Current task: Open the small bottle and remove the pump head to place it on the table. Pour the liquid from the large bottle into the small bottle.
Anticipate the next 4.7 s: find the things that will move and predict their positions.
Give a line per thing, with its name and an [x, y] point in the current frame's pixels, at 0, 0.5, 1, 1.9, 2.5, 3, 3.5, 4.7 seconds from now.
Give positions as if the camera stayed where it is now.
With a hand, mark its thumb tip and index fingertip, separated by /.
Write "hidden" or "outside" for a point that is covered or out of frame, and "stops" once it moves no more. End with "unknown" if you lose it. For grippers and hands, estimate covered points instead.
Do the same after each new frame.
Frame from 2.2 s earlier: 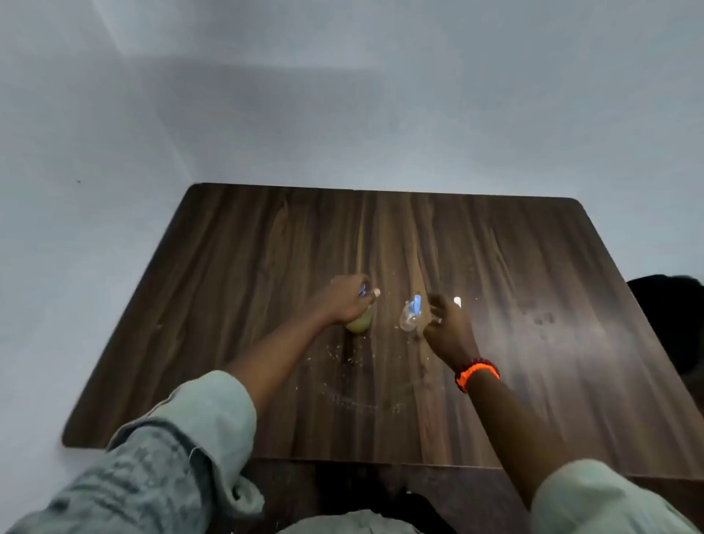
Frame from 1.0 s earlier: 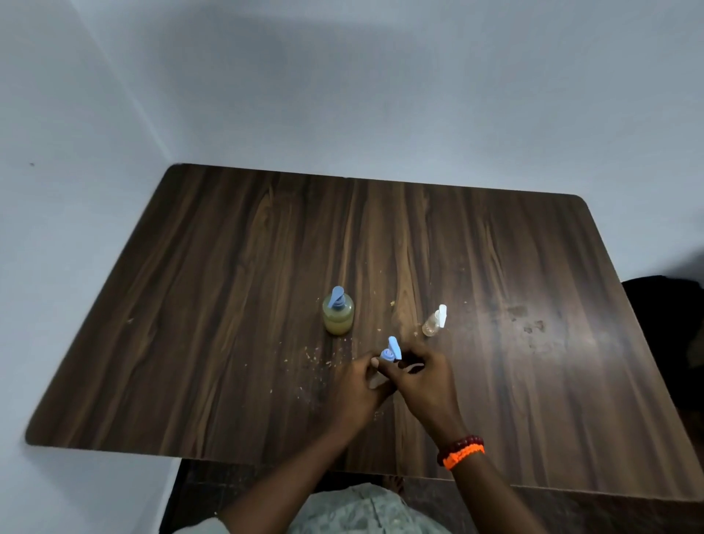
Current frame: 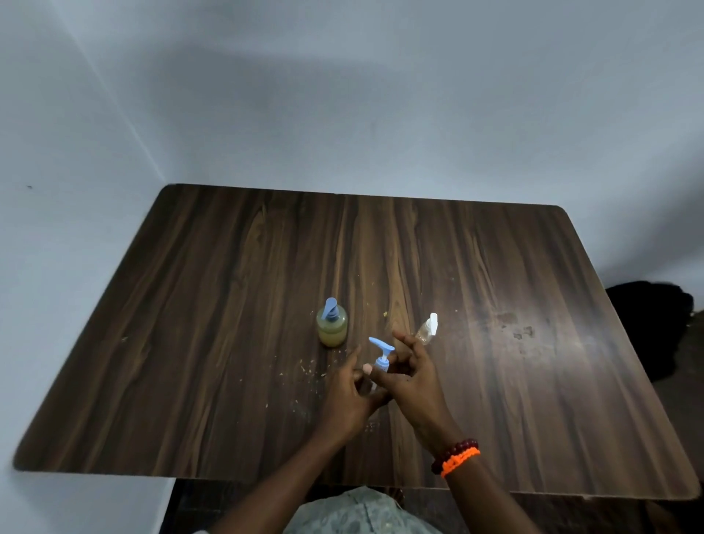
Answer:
large green pump bottle: [332, 325] [332, 325] [332, 325] [332, 325] [330, 323] [353, 353] [384, 433] [388, 451]
small clear bottle: [375, 380] [372, 382] [371, 382] [333, 392] [322, 388] [313, 386] [336, 396] [344, 399]
small blue pump head with tube: [383, 357] [383, 361] [380, 358] [381, 344] [381, 337] stops
left hand: [393, 389]/[370, 341] [394, 395]/[357, 343] [389, 393]/[367, 341] [351, 403]/[335, 381] [337, 396]/[327, 376] [331, 398]/[323, 373] [350, 412]/[345, 382] [360, 416]/[354, 380]
right hand: [369, 370]/[392, 332] [375, 368]/[390, 334] [365, 369]/[389, 340] [386, 349]/[385, 358] [329, 345]/[331, 304] [344, 349]/[358, 344] [405, 367]/[366, 392] [384, 378]/[371, 406]

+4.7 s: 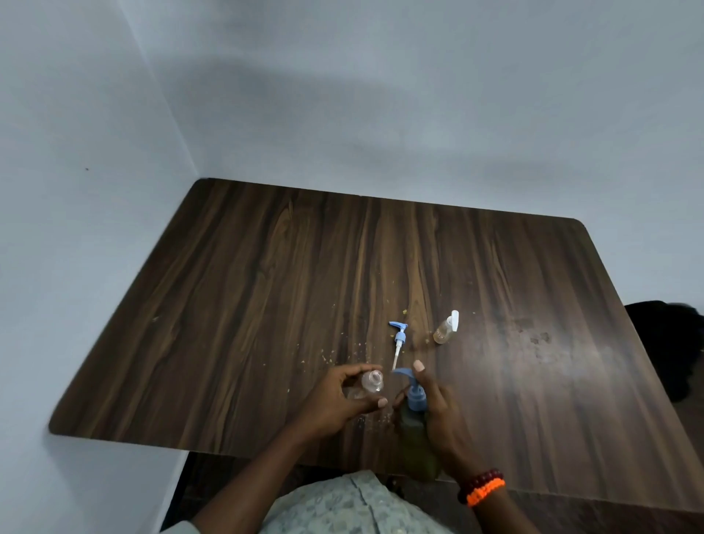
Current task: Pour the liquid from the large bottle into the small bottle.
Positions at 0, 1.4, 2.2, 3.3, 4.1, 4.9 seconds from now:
large green pump bottle: [416, 429] [406, 427] [404, 423] stops
right hand: [411, 363]/[396, 391] [396, 370]/[396, 394] [393, 366]/[393, 402] [388, 366]/[393, 413] stops

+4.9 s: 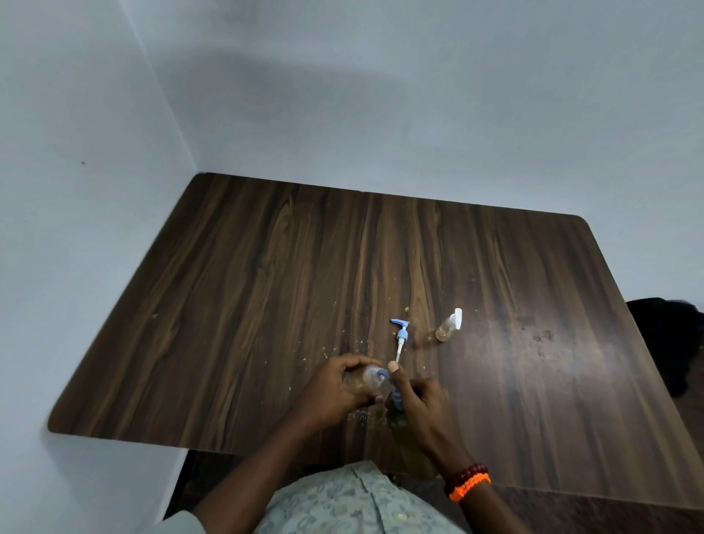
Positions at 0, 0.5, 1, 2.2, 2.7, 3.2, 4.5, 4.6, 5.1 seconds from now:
left hand: [383, 396]/[383, 366] [375, 386]/[377, 360] [373, 385]/[372, 357] [376, 395]/[380, 369] stops
right hand: [388, 366]/[395, 411] [380, 358]/[385, 404] [379, 355]/[385, 399] [382, 369]/[385, 412] stops

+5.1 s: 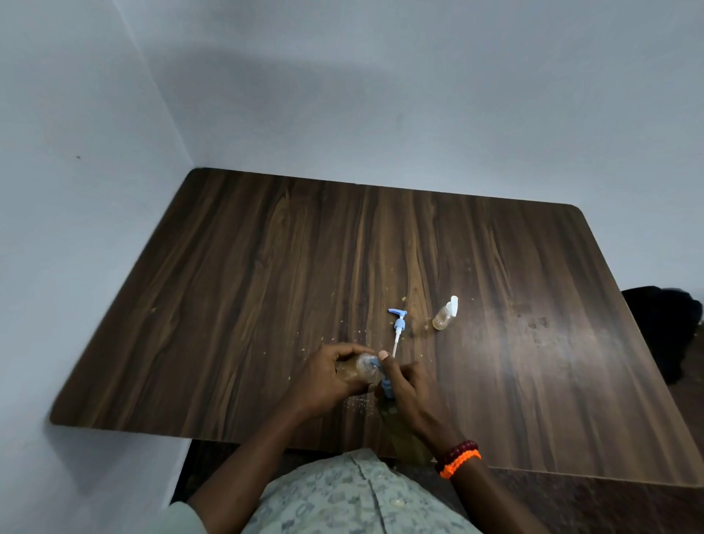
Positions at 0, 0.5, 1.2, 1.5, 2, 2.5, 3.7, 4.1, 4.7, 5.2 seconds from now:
large green pump bottle: [396, 416] [404, 431] [413, 423] [407, 417] [403, 412] [398, 408] [396, 402] [393, 398] [393, 402] [394, 404]
left hand: [375, 379]/[378, 354] [378, 390]/[381, 362] [375, 398]/[377, 367] [375, 393]/[376, 360] [379, 385]/[381, 354] [377, 382]/[377, 352] [375, 376]/[375, 347] [373, 375]/[374, 347] [370, 380]/[372, 350] [372, 383]/[375, 355]
right hand: [379, 353]/[383, 397] [383, 372]/[371, 390] [384, 436]/[413, 359] [376, 420]/[403, 348] [377, 414]/[393, 354] [374, 413]/[389, 351] [377, 408]/[392, 335] [372, 405]/[385, 337] [371, 409]/[382, 348] [373, 408]/[383, 351]

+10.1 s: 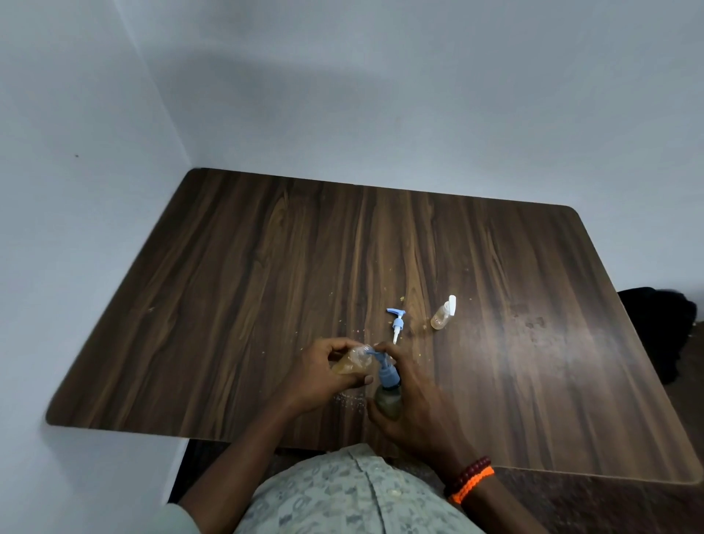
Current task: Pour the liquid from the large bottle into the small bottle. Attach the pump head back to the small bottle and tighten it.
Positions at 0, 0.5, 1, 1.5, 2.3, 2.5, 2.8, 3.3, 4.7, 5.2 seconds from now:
large green pump bottle: [389, 399] [391, 397] [389, 395] [388, 394] [394, 396] [394, 396] [394, 392] [384, 341] [345, 299] [345, 299]
small clear bottle: [353, 361] [354, 366] [352, 360] [352, 358] [355, 361] [357, 363] [360, 363] [334, 361] [336, 354] [343, 356]
left hand: [370, 379]/[369, 352] [374, 383]/[373, 354] [371, 378]/[368, 350] [371, 378]/[369, 350] [373, 379]/[372, 352] [373, 381]/[370, 350] [378, 380]/[371, 350] [349, 378]/[343, 348] [351, 369]/[346, 340] [357, 372]/[352, 342]
right hand: [368, 401]/[377, 347] [368, 396]/[382, 349] [368, 397]/[378, 344] [369, 395]/[380, 346] [372, 396]/[387, 348] [370, 396]/[389, 340] [371, 396]/[387, 355] [360, 355]/[370, 326] [395, 313]/[409, 304] [403, 319]/[407, 323]

